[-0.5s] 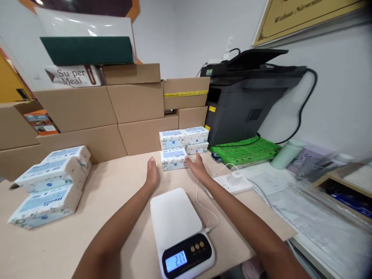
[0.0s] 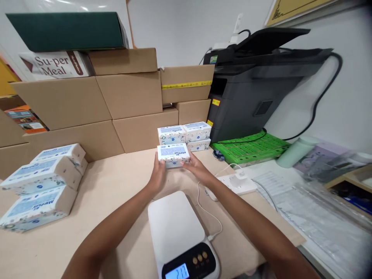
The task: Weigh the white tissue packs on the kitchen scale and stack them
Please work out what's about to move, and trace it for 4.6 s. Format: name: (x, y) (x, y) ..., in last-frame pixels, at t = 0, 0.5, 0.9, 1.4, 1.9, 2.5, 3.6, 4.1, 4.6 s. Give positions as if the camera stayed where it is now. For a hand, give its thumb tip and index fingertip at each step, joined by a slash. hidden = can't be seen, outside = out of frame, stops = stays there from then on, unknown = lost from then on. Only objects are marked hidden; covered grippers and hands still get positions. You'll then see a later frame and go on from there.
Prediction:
white tissue pack: (173, 155) (173, 210) (176, 208) (176, 208) (177, 207) (177, 197) (163, 206) (17, 228) (23, 214)
left hand: (162, 157)/(160, 147) (146, 261)/(145, 211) (133, 221)/(132, 195) (141, 228)/(139, 197) unknown
right hand: (179, 160)/(183, 143) (204, 238)/(193, 198) (208, 171)/(190, 164) (210, 173)/(192, 166) (201, 175)/(183, 179) (204, 172)/(192, 168) (180, 209)/(188, 184) (22, 251)/(45, 196) (50, 221)/(59, 182)

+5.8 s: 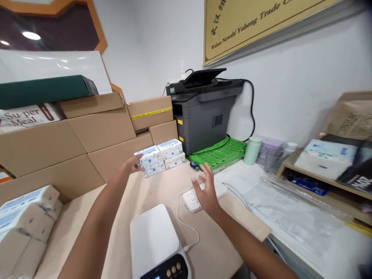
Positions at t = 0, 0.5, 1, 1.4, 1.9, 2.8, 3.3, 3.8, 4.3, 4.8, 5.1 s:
white tissue pack: hidden (152, 160) (130, 186) (125, 244) (152, 237) (148, 233) (148, 233) (148, 233) (151, 230) stops
right hand: (193, 177)/(197, 164) (168, 153)/(173, 148) (151, 184)/(150, 163) outside/(145, 202) (176, 235)/(173, 200) (170, 157)/(165, 144) (169, 162)/(162, 157) (178, 246)/(170, 193) (173, 251)/(166, 196) (169, 251)/(168, 193) (174, 248)/(173, 190)

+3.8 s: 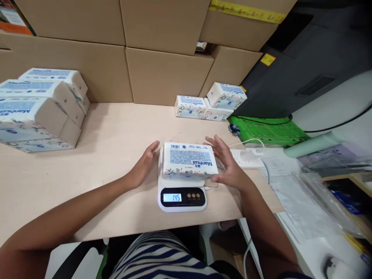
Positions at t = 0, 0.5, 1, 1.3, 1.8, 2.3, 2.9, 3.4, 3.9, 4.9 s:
white tissue pack: (189, 160) (189, 159) (190, 159) (190, 158) (189, 160) (189, 160) (189, 160) (189, 160) (182, 145) (96, 112)
left hand: (148, 152)/(158, 141) (150, 151)/(169, 146) (150, 150)/(169, 147) (147, 150)/(161, 142) (146, 149)/(159, 142) (145, 148)/(155, 139) (143, 147)/(151, 138) (118, 138)/(114, 120) (151, 146)/(144, 123) (102, 164)/(105, 152)
right hand: (209, 181)/(213, 136) (195, 180)/(205, 137) (195, 180)/(207, 136) (206, 181)/(213, 135) (251, 160)/(237, 130) (250, 156)/(232, 128) (246, 152)/(236, 128) (258, 152)/(252, 139) (215, 141)/(201, 121) (101, 122)/(92, 107)

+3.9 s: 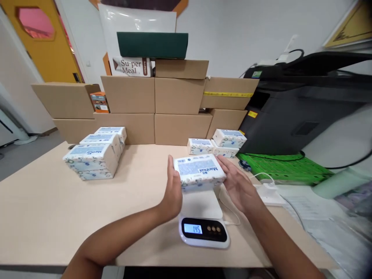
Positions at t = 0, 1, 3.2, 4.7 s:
white tissue pack: (199, 171) (133, 150) (138, 143) (138, 143)
white tissue pack: (201, 146) (201, 146) (194, 177) (200, 187)
left hand: (177, 171)/(170, 157) (135, 190)/(136, 181) (178, 164)/(189, 161) (182, 174)/(194, 170)
right hand: (222, 168)/(211, 155) (134, 157)/(130, 146) (209, 175)/(200, 168) (230, 172)/(214, 164)

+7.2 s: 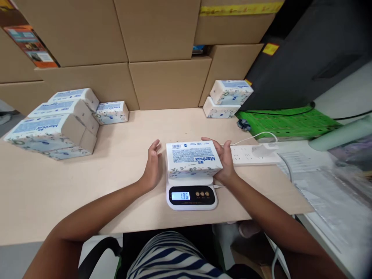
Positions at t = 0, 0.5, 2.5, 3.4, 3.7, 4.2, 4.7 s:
white tissue pack: (193, 159) (204, 164) (119, 104) (103, 107) (103, 109) (102, 109) (96, 108)
left hand: (152, 148)/(160, 140) (151, 145)/(164, 144) (111, 106)/(95, 89) (96, 150)/(96, 142) (103, 154)/(106, 149) (92, 160)/(83, 150) (21, 156)/(1, 145)
right hand: (229, 137)/(202, 140) (236, 138)/(215, 142) (123, 112)/(125, 95) (109, 108)/(111, 103) (108, 109)/(110, 103) (108, 109)/(110, 104) (101, 105)/(106, 100)

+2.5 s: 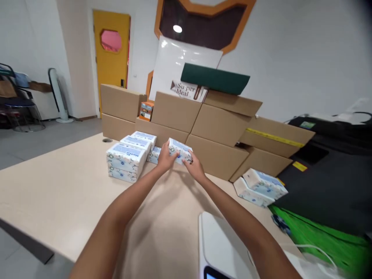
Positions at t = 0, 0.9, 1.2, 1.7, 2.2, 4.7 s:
white tissue pack: (265, 184) (265, 184) (265, 184) (265, 184) (265, 184) (278, 172)
white tissue pack: (180, 152) (161, 147) (161, 148) (160, 148) (160, 147) (180, 138)
left hand: (177, 153)/(172, 139) (148, 177)/(149, 170) (154, 184)/(157, 181) (152, 186)/(155, 176) (117, 161)/(112, 149) (290, 175)/(266, 164)
right hand: (182, 159)/(186, 148) (166, 150)/(168, 146) (165, 150)/(168, 146) (165, 150)/(167, 147) (165, 147)/(168, 144) unknown

